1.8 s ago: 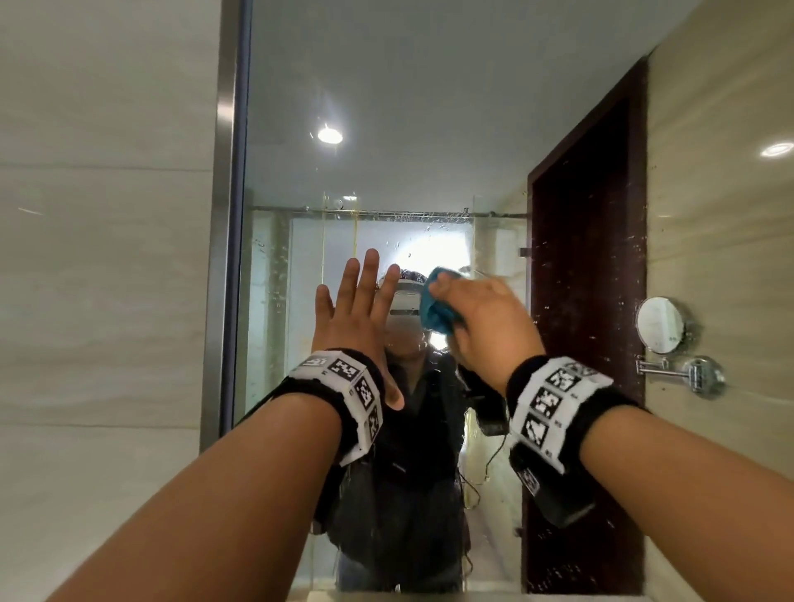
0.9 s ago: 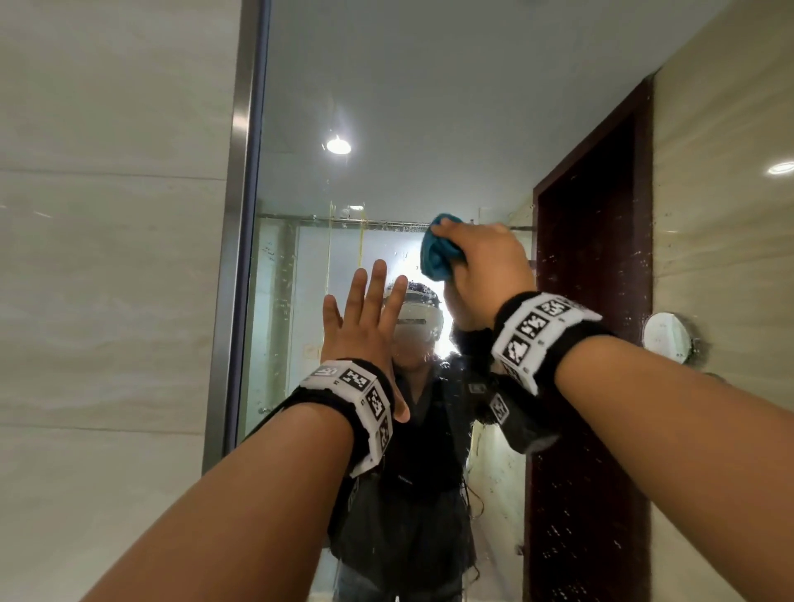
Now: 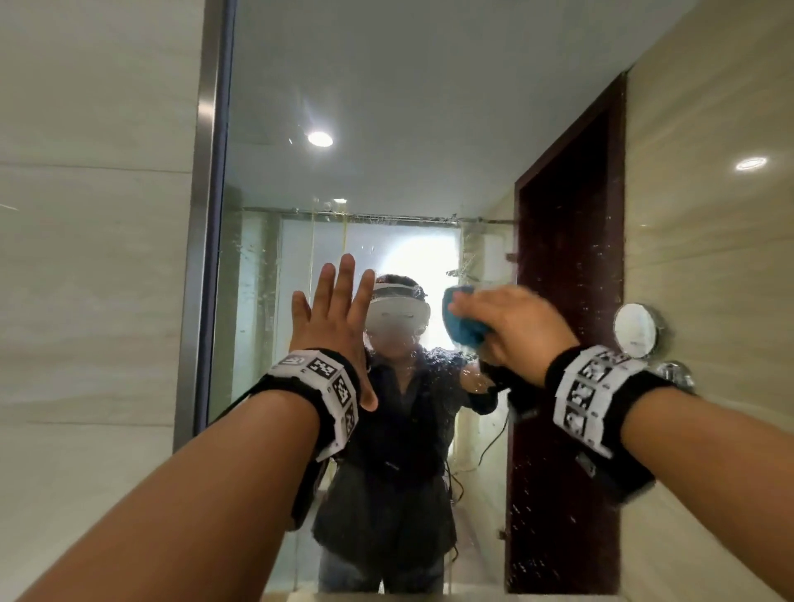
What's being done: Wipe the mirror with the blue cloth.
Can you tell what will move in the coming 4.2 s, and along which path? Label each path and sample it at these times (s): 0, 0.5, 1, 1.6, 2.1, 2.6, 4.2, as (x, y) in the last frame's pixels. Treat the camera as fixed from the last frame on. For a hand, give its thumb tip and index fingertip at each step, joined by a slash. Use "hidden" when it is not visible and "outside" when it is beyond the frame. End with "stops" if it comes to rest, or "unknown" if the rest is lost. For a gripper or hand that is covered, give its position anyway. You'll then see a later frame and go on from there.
blue cloth: (463, 318) (472, 398) (486, 370) (530, 426) (496, 475) outside (409, 549)
left hand: (377, 405)/(364, 270) (386, 409)/(369, 274) (410, 540)/(407, 403) (414, 540)/(404, 404) (415, 538)/(405, 405) outside/(403, 491) outside/(365, 538)
right hand: (478, 331)/(451, 302) (500, 437)/(465, 398) (496, 380)/(477, 350) (546, 459)/(526, 412) (519, 506)/(489, 465) outside (409, 566)/(384, 543)

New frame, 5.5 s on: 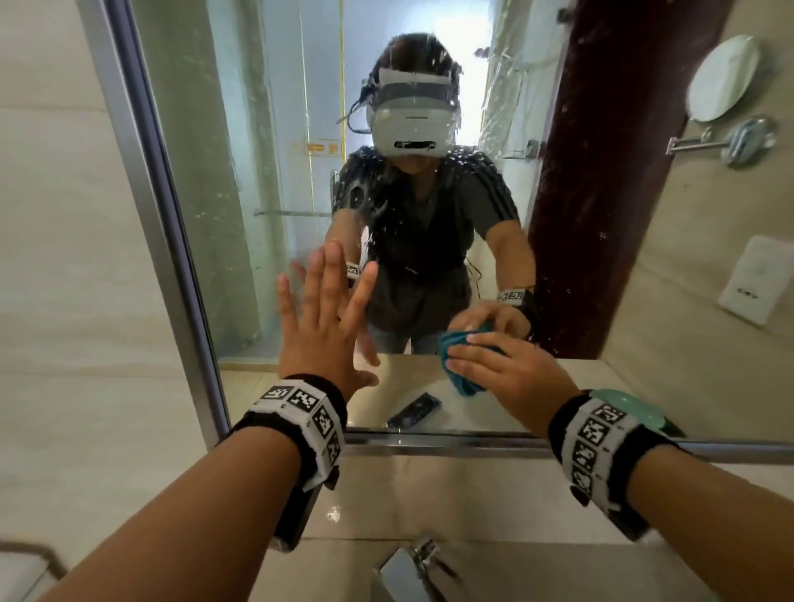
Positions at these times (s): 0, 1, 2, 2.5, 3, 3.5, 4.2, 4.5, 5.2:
blue cloth: (464, 361) (483, 414) (470, 419) (434, 305) (334, 312) (274, 235) outside outside outside
left hand: (387, 379)/(363, 259) (435, 362)/(431, 242) (430, 365)/(437, 302) (438, 328)/(410, 280) (274, 263)/(288, 264) (278, 226)/(286, 189) outside outside outside
right hand: (481, 385)/(453, 359) (506, 442)/(480, 427) (479, 394)/(463, 372) (444, 278)/(444, 253) (376, 265)/(369, 250) (297, 218)/(282, 184) outside outside outside

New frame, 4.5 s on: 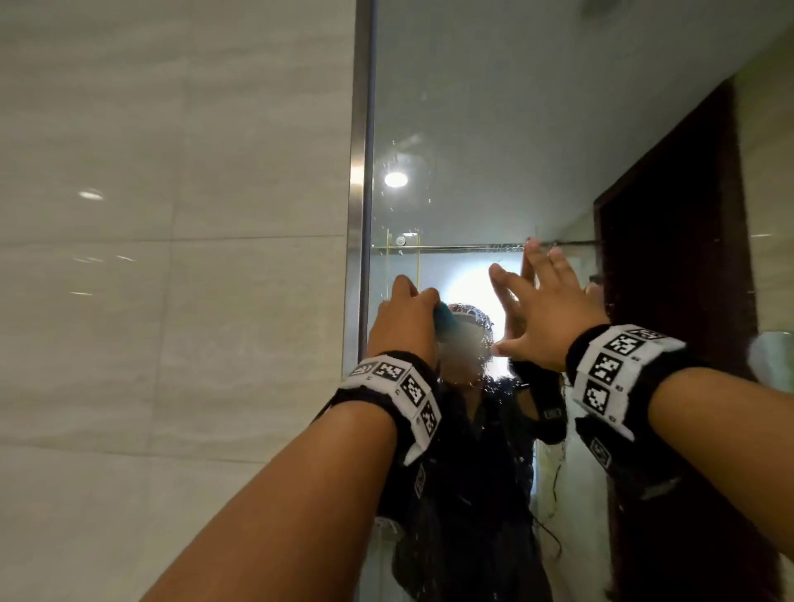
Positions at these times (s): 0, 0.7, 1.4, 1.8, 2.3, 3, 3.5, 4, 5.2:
blue cloth: (440, 320) (444, 273) (439, 255) (411, 198) (423, 193) (491, 395) (480, 343) (505, 364) (496, 414)
left hand: (428, 321)/(431, 296) (452, 306)/(454, 250) (432, 275)/(444, 220) (425, 213)/(422, 173) (428, 208)/(430, 163) (486, 424)/(511, 373) (483, 376)/(499, 318) (511, 396)/(519, 327) (473, 450)/(488, 391)
right hand: (489, 349)/(495, 262) (488, 348)/(494, 260) (472, 299)/(486, 201) (467, 305)/(483, 207) (469, 305)/(484, 206) (511, 417)/(527, 302) (512, 428)/(528, 307) (512, 430)/(527, 308) (520, 499)/(531, 389)

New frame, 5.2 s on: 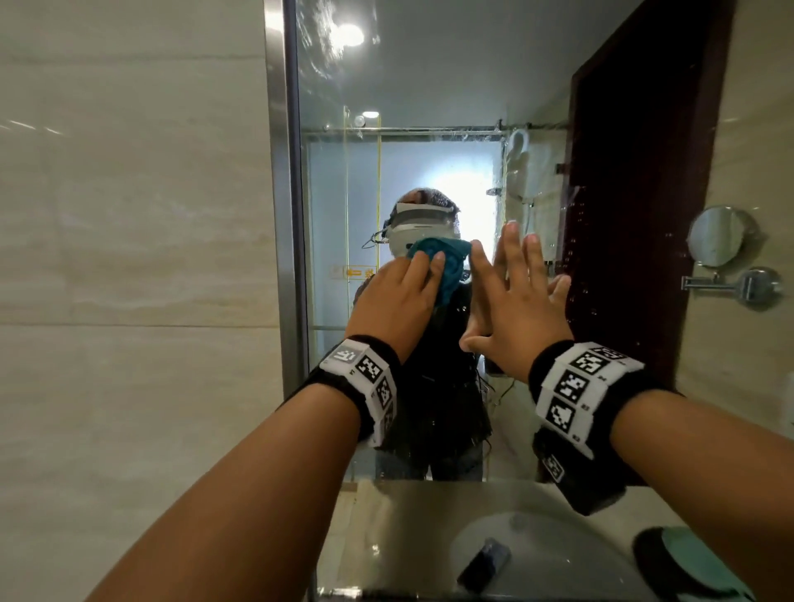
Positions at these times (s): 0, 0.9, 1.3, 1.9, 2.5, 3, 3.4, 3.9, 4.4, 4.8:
blue cloth: (440, 266) (422, 343) (404, 365) (414, 405) (419, 426) (413, 424) (390, 438) (392, 494) (401, 526) (364, 462)
left hand: (417, 302)/(434, 243) (393, 399)/(426, 349) (385, 409)/(402, 375) (396, 452)/(409, 398) (372, 474)/(410, 422) (378, 454)/(402, 414) (360, 461)/(378, 422) (351, 550)/(398, 515) (381, 573)/(421, 543) (324, 512)/(363, 461)
right hand: (459, 343)/(477, 238) (460, 345)/(475, 251) (446, 414)/(452, 319) (446, 416)/(451, 322) (443, 416)/(451, 324) (444, 416)/(454, 334) (449, 507)/(442, 419) (438, 505)/(440, 422) (439, 505)/(440, 424) (428, 536)/(413, 456)

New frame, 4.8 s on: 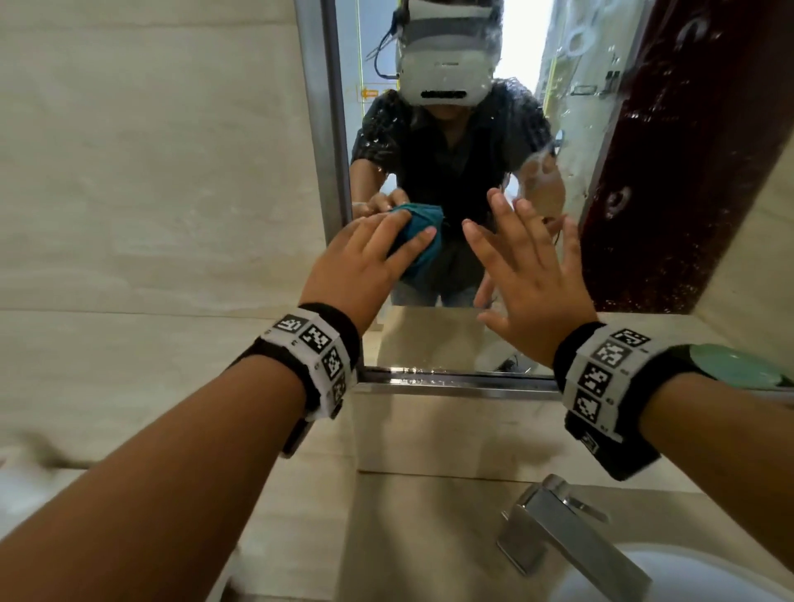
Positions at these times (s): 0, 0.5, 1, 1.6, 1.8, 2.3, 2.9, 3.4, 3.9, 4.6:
blue cloth: (416, 236) (428, 300) (401, 278) (397, 113) (421, 249) (419, 350) (450, 355) (529, 96) (549, 147) (531, 304)
left hand: (371, 289)/(414, 233) (393, 333)/(438, 300) (388, 319)/(421, 276) (394, 186)/(409, 103) (395, 295)/(433, 252) (398, 384)/(445, 360) (433, 397)/(474, 377) (487, 168)/(531, 68) (501, 208)/(568, 129) (497, 342)/(551, 308)
right hand: (486, 314)/(478, 225) (480, 322)/(475, 228) (484, 314)/(476, 229) (480, 324)/(476, 235) (483, 327)/(477, 247) (510, 355)/(487, 287) (536, 363)/(509, 293) (590, 259)/(643, 115) (586, 265)/(636, 126) (613, 335)/(608, 256)

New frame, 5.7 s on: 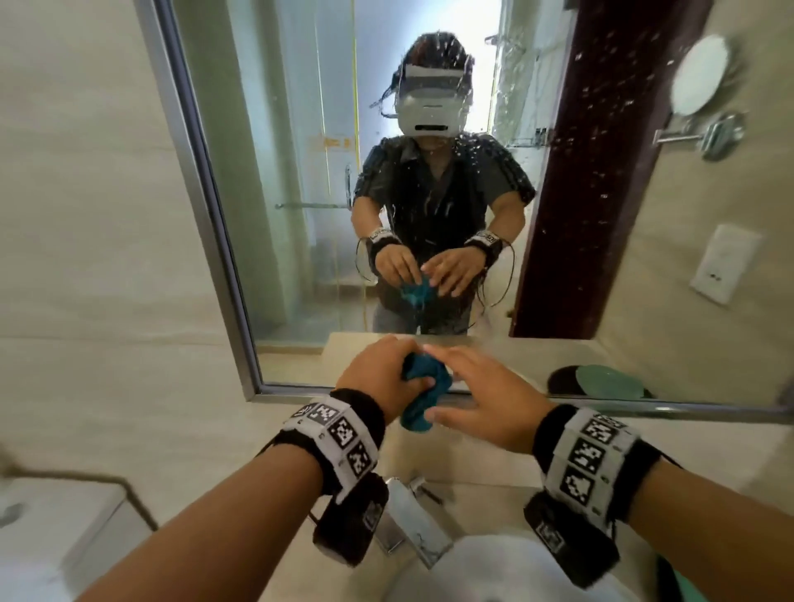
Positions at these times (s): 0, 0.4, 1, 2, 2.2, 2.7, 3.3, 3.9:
blue cloth: (423, 389) (472, 416) (587, 390) (655, 277) (652, 265) (639, 180) outside outside
left hand: (432, 373)/(424, 358) (469, 382)/(451, 360) (559, 403)/(558, 346) (657, 233)/(634, 239) (645, 245)/(642, 220) (609, 181)/(615, 134) outside (505, 68)/outside
right hand: (423, 410)/(419, 343) (503, 383)/(482, 374) (643, 350)/(608, 341) (657, 281)/(650, 250) (657, 257)/(657, 229) (634, 184)/(647, 146) outside outside

